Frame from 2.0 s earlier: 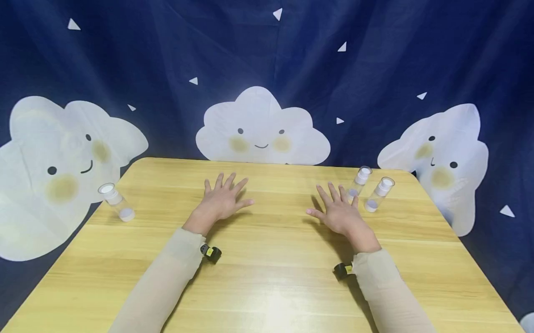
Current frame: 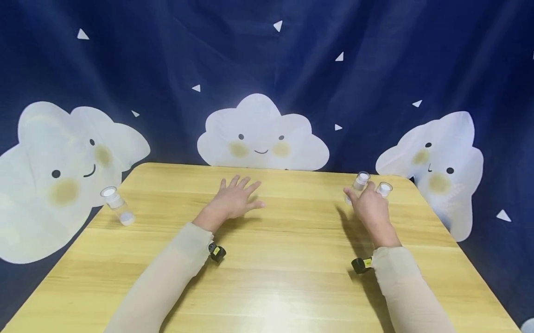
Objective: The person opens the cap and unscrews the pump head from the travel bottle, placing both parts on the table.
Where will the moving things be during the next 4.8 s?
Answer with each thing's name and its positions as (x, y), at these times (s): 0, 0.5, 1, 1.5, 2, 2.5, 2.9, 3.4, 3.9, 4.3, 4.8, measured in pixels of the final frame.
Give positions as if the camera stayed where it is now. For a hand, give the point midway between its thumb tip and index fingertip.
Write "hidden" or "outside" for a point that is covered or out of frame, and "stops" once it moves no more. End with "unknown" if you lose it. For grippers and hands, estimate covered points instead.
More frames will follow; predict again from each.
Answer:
clear travel bottle body: (355, 191) (352, 193) (346, 195) (336, 198) (325, 198) (322, 199) (316, 201) (312, 202) (308, 204) (300, 206) (289, 210)
clear plastic cap: (362, 179) (362, 178) (355, 178) (344, 181) (331, 182) (327, 183) (322, 184) (318, 186) (313, 185) (305, 188) (292, 191)
white pump head: (361, 180) (361, 179) (354, 180) (343, 183) (330, 184) (326, 185) (321, 186) (317, 186) (313, 187) (304, 189) (292, 193)
right hand: (359, 188) (357, 189) (351, 190) (341, 192) (328, 192) (322, 192) (317, 195) (313, 193) (310, 193) (302, 197) (290, 199)

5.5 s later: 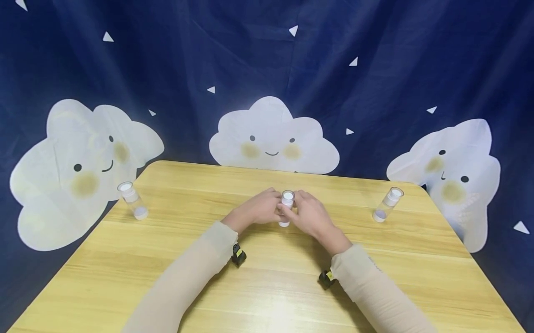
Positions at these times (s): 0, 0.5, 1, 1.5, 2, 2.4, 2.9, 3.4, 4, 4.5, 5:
clear travel bottle body: (285, 216) (272, 220) (260, 220) (255, 218) stops
clear plastic cap: (288, 198) (275, 201) (261, 200) (256, 198) (255, 197) (254, 197) (254, 198) (254, 196) (253, 191) (267, 184) (285, 189)
white pump head: (287, 200) (274, 203) (261, 202) (256, 200) stops
left hand: (289, 214) (277, 214) (266, 212) (259, 211) (258, 213) (258, 213) (259, 213) (257, 217) (256, 218) (255, 214) (254, 211)
right hand: (282, 203) (269, 206) (256, 208) (252, 208) (252, 204) (252, 204) (252, 205) (252, 202) (253, 197) (266, 189) (283, 195)

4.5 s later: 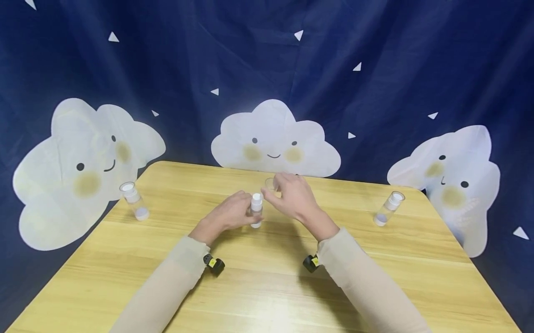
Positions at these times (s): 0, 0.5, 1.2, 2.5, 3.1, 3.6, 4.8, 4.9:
clear plastic cap: (270, 186) (288, 190) (318, 198) (334, 221) (334, 223) hidden (334, 221) (334, 221)
right hand: (269, 191) (286, 197) (315, 203) (334, 226) (334, 222) (310, 214) (258, 206) (257, 205)

